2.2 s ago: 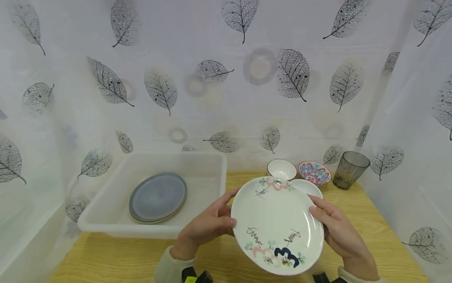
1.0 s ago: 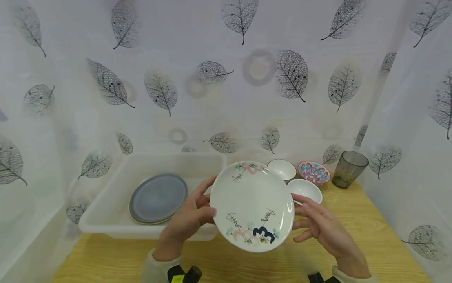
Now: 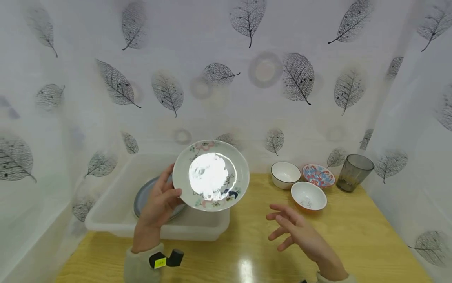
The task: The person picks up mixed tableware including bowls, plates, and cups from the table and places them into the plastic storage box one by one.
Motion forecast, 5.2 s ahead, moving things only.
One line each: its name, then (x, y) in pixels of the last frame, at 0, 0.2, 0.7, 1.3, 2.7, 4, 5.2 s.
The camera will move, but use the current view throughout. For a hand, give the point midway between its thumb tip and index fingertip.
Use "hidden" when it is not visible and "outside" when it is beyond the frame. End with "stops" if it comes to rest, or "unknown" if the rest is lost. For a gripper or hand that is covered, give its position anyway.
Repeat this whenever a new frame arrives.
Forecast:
white floral plate: (211, 175) (208, 174) (200, 170) (192, 166) (167, 173) (156, 182) (159, 187)
left hand: (180, 176) (176, 175) (168, 174) (162, 173) (144, 181) (134, 187) (138, 187)
right hand: (273, 212) (270, 210) (258, 204) (241, 199) (224, 205) (221, 205) (220, 206)

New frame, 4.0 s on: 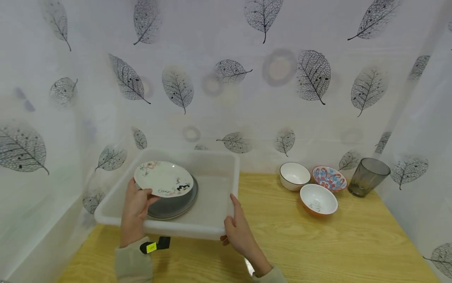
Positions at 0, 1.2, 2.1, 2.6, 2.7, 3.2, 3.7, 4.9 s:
white floral plate: (164, 179) (167, 184) (167, 186) (167, 188) stops
left hand: (142, 183) (146, 183) (149, 186) (145, 194) (143, 195) (135, 196) (136, 199) (139, 203)

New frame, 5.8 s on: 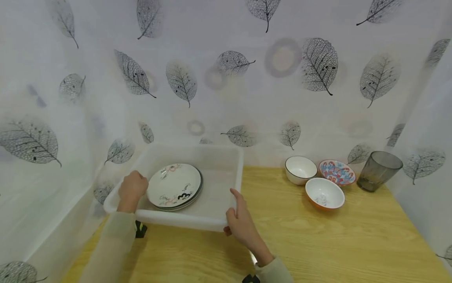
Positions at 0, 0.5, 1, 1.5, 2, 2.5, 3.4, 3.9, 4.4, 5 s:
left hand: (140, 184) (131, 170) (132, 164) (154, 166) (175, 171) (191, 174) (196, 166) stops
right hand: (231, 200) (229, 197) (244, 197) (314, 190) (356, 196) (357, 202) (348, 199) (348, 199) (342, 197) (341, 197)

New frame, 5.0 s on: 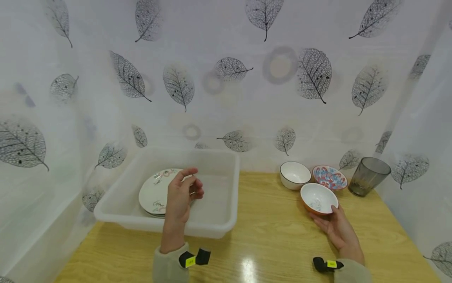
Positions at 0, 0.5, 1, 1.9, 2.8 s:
left hand: (196, 175) (196, 175) (199, 175) (205, 177) (211, 178)

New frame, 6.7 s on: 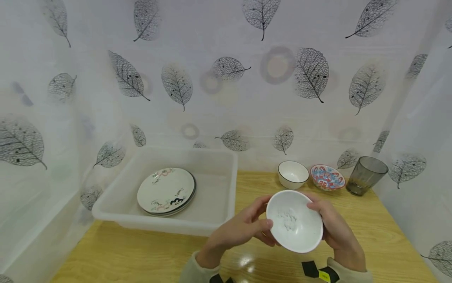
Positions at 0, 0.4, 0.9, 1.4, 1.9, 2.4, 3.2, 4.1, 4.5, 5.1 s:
orange bowl with white interior: (295, 222) (285, 216) (270, 206) (248, 166) (230, 155) (223, 158) (220, 161) (217, 169) (217, 173) (216, 178)
left hand: (277, 210) (269, 204) (259, 188) (239, 159) (221, 153) (215, 157) (212, 162) (211, 169) (208, 172) (206, 175)

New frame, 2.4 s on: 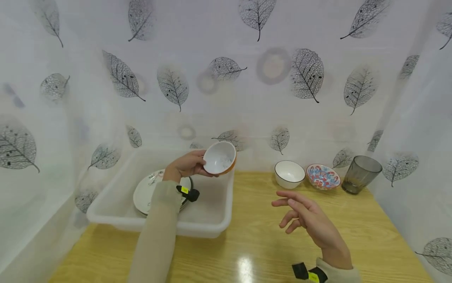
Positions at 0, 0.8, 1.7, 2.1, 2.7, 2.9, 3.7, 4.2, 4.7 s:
orange bowl with white interior: (220, 159) (217, 161) (214, 170) (213, 174) (213, 178) stops
left hand: (212, 158) (208, 163) (207, 170) (205, 172) (203, 175) stops

